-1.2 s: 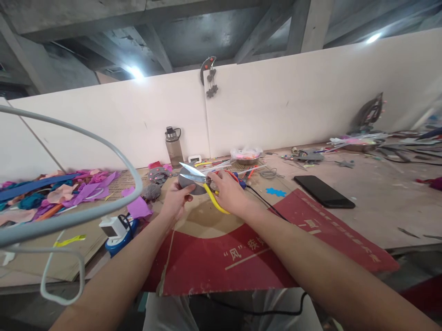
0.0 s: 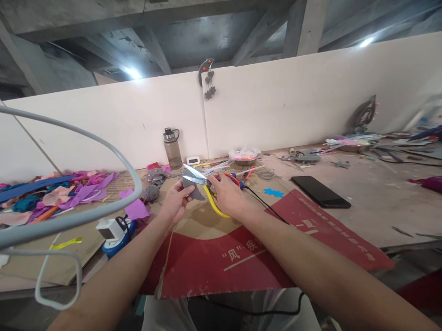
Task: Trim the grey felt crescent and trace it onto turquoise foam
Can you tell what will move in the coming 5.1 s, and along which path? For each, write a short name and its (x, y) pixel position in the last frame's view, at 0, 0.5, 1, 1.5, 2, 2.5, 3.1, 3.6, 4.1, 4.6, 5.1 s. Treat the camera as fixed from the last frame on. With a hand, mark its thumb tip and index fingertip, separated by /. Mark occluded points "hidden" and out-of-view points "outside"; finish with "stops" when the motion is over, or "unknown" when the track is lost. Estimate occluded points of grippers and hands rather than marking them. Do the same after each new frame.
grey felt crescent: (191, 187) (191, 181) (191, 182) (190, 182) (191, 181) (191, 189) (202, 193) (181, 178) (174, 175) (194, 183) (188, 180)
yellow and red handled scissors: (210, 185) (210, 184) (210, 185) (210, 185) (210, 187) (221, 180) (226, 177) (223, 186) (215, 199) (220, 202) (220, 202)
left hand: (196, 187)/(193, 181) (196, 186)/(194, 179) (196, 186)/(193, 179) (195, 187)/(193, 180) (196, 187)/(193, 182) (199, 192)/(194, 189) (201, 186)/(203, 188) (185, 186)/(181, 183) (175, 181)/(172, 181) (194, 186)/(192, 188) (189, 184)/(188, 186)
right hand: (212, 193)/(207, 180) (211, 190)/(209, 178) (211, 192)/(208, 181) (213, 192)/(207, 181) (211, 191)/(206, 179) (208, 177)/(212, 177) (212, 180)/(217, 173) (214, 183)/(216, 180) (217, 201)/(216, 195) (212, 179)/(215, 187) (224, 165)/(227, 179)

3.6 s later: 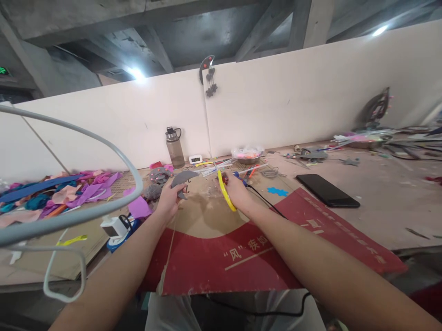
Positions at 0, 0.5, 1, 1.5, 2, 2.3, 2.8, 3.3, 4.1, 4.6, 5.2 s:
grey felt crescent: (182, 177) (176, 174) (196, 181) (189, 179) (205, 190) (175, 176) (172, 175) (180, 186) stops
yellow and red handled scissors: (224, 185) (216, 198) (220, 201) (220, 201) (220, 201) (220, 201) (216, 201) (216, 199) (221, 195) stops
left hand: (186, 184)/(182, 182) (176, 180)/(174, 180) (195, 185)/(194, 187) (191, 183)/(189, 184) (202, 193)/(201, 198) (176, 180)/(178, 179) (175, 179)/(171, 180) (175, 186)/(168, 180) (187, 183)/(186, 192) (191, 185)/(188, 194) (191, 186)/(189, 195)
right hand: (215, 181)/(217, 178) (218, 200)/(218, 194) (214, 178)/(216, 186) (225, 163)/(229, 177) (214, 176)/(216, 181) (215, 179)/(219, 189) (220, 204)/(219, 196) (220, 202)/(221, 194) (203, 192)/(207, 202) (198, 201)/(203, 209) (241, 222)/(232, 223)

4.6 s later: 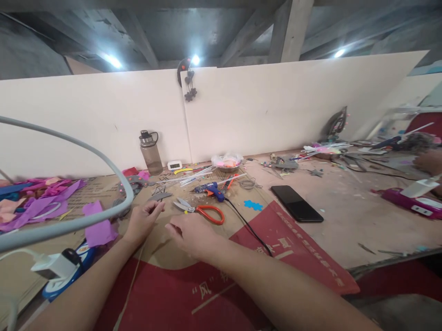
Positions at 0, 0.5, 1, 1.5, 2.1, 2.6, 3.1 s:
red and brown cardboard sheet: (224, 262) (224, 262) (224, 262) (224, 262) (226, 263) (225, 238) (223, 231)
black glue gun cord: (266, 247) (266, 247) hidden hidden (287, 300) (306, 309) outside
left hand: (164, 203)/(161, 213) (163, 206)/(162, 215) (169, 216)/(164, 229) (174, 247)/(169, 257) outside/(210, 304) (167, 314)/(193, 281) (166, 299)/(192, 272)
right hand: (169, 227)/(175, 234) (212, 262)/(201, 263) unknown

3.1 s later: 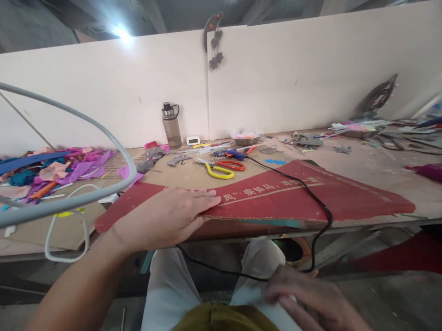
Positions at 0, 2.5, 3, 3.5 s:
red and brown cardboard sheet: (245, 187) (248, 175) (246, 172) (244, 167)
left hand: (208, 215)/(225, 203) (206, 199)/(222, 192) (205, 200)/(211, 179) (235, 202)/(237, 197)

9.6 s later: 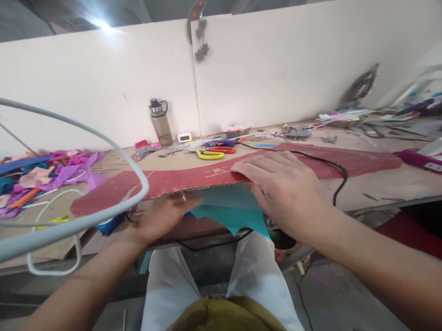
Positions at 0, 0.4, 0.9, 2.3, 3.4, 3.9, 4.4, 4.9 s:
red and brown cardboard sheet: (232, 165) (232, 166) (230, 159) (232, 164) (235, 204) (240, 202) (246, 201) (234, 200)
turquoise and blue foam sheets: hidden (231, 219) (232, 218) (229, 214) outside (140, 59) (118, 52) outside
clear plastic sheet: hidden hidden (218, 194) (221, 198) (239, 121) (223, 128) (212, 123) (205, 108)
right hand: (251, 178)/(237, 175) (245, 179)/(235, 179) (246, 167)/(234, 166) (242, 175)/(228, 174) (240, 234)/(219, 214) (256, 224)/(236, 214) (271, 228)/(243, 211) (141, 190)/(140, 178)

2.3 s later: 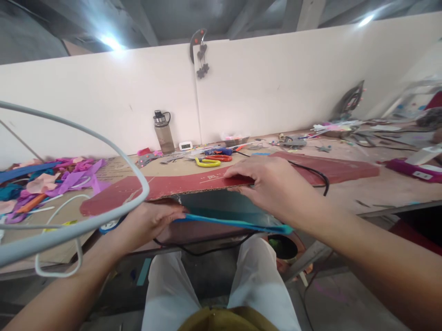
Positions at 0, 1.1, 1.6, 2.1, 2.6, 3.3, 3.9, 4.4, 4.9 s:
red and brown cardboard sheet: (230, 172) (234, 210) (239, 208) (245, 207) (233, 205) stops
turquoise and blue foam sheets: (228, 219) (154, 47) (154, 87) (138, 82) (109, 37) (146, 47) (203, 162) (214, 183) (206, 183)
clear plastic sheet: (221, 203) (236, 135) (222, 140) (212, 136) (206, 124) (219, 120) (208, 156) (210, 172) (211, 174)
left hand: (178, 214)/(187, 213) (89, 116)/(97, 128) (111, 131)/(114, 134) (99, 130)/(101, 132) (77, 110)/(79, 115) (105, 103)/(106, 104) (155, 144)/(159, 144) (176, 180)/(183, 182) (167, 170)/(172, 160)
right hand: (239, 182)/(227, 181) (239, 239)/(219, 219) (254, 229)/(235, 220) (269, 233)/(242, 217) (146, 196)/(145, 184) unknown

